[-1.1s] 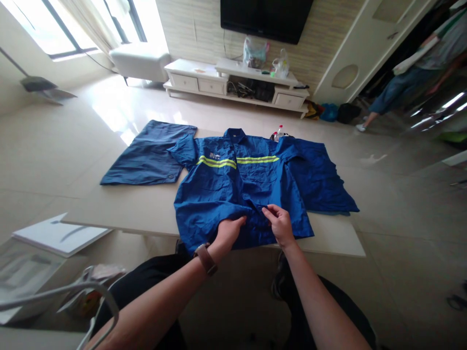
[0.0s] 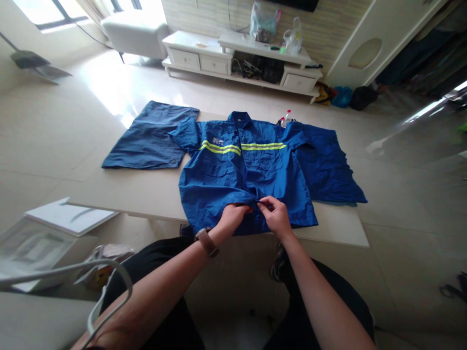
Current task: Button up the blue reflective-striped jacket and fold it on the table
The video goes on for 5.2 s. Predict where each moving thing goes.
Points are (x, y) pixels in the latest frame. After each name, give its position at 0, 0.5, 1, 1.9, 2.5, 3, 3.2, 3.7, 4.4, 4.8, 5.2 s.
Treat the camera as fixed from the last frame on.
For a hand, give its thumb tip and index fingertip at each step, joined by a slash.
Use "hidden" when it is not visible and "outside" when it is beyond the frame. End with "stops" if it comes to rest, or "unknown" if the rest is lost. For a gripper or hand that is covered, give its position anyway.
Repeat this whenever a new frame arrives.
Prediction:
left hand: (250, 208)/(252, 208) (252, 207)/(254, 207) (258, 206)/(258, 209) (250, 230)/(249, 231) (262, 229)/(259, 237) (244, 220)/(242, 217) (245, 217)/(244, 217) (248, 205)/(255, 205) (251, 207)/(251, 211) (249, 210)/(251, 214) (252, 212)/(254, 215)
right hand: (257, 202)/(257, 206) (256, 206)/(257, 205) (263, 203)/(262, 206) (252, 212)/(256, 212) (258, 219)/(255, 212) (260, 214)/(260, 208) (263, 214)/(262, 206) (260, 209)/(261, 206) (259, 213)/(259, 205) (252, 212)/(253, 208) (256, 213)/(252, 209)

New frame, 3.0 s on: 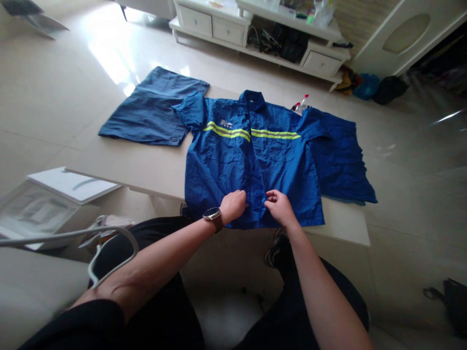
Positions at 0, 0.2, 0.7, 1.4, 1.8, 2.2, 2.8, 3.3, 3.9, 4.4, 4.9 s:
left hand: (247, 206)/(245, 204) (248, 203)/(247, 203) (254, 192)/(262, 193) (257, 194)/(256, 198) (254, 197)/(256, 201) (257, 199)/(259, 202) (254, 195)/(258, 194) (255, 194)/(261, 195) (266, 194)/(257, 192) (259, 196)/(257, 190) (257, 198)/(258, 189)
right hand: (265, 202)/(265, 196) (268, 203)/(267, 195) (266, 197)/(267, 194) (266, 201)/(266, 193) (258, 199)/(259, 196) (261, 201)/(258, 196) (267, 198)/(263, 195) (266, 193)/(261, 195) (262, 198)/(259, 199) stops

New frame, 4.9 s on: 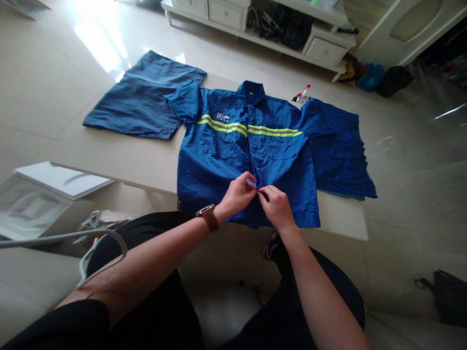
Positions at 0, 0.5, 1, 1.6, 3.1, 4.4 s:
blue jacket with reflective stripes: (250, 155) (250, 155) (249, 155) (249, 155) (250, 168) (252, 171)
left hand: (254, 193)/(256, 184) (254, 194)/(254, 183) (254, 192)/(253, 191) (255, 190)/(256, 189) (246, 194)/(247, 191) (251, 189)/(252, 189)
right hand: (259, 193)/(254, 194) (259, 195)/(255, 196) (258, 193)/(255, 196) (262, 189)/(260, 192) (267, 198)/(257, 190) (268, 192)/(264, 192)

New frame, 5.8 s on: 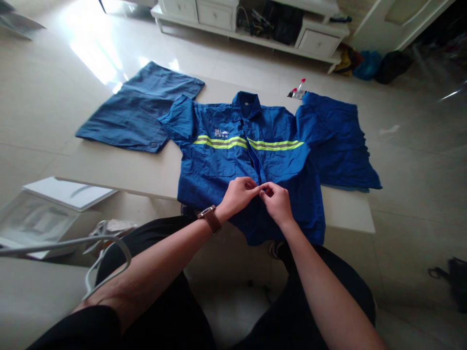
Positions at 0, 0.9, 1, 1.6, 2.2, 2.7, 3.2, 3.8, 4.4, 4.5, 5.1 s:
blue jacket with reflective stripes: (252, 168) (252, 168) (252, 169) (252, 170) (250, 180) stops
left hand: (260, 188)/(259, 191) (260, 187)/(259, 188) (259, 189)/(259, 188) (257, 199)/(260, 199) (254, 219)/(259, 221) (248, 193)/(246, 190) (252, 188)/(254, 187) (254, 188)/(257, 188) (261, 191)/(258, 192) (257, 190)/(257, 192) (254, 192)/(257, 190)

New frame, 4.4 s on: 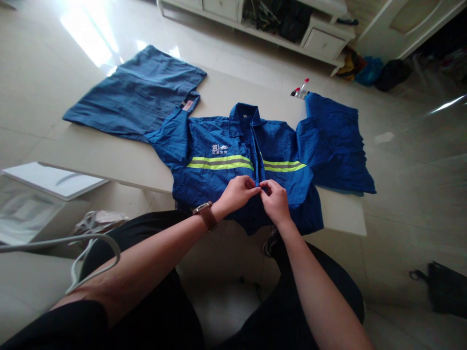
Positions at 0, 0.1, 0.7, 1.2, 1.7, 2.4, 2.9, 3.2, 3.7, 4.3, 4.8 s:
blue jacket with reflective stripes: (250, 174) (250, 174) (250, 174) (248, 174) (248, 174) (248, 174) (248, 177) (246, 183) stops
left hand: (259, 189)/(256, 191) (256, 188)/(255, 191) (252, 190)/(255, 188) (249, 192)/(251, 196) (252, 189)/(253, 194) (255, 192)/(255, 192) (253, 202)/(254, 202) (254, 217)/(257, 218) (248, 186)/(248, 183) (249, 182)/(252, 183) (250, 182)/(253, 183)

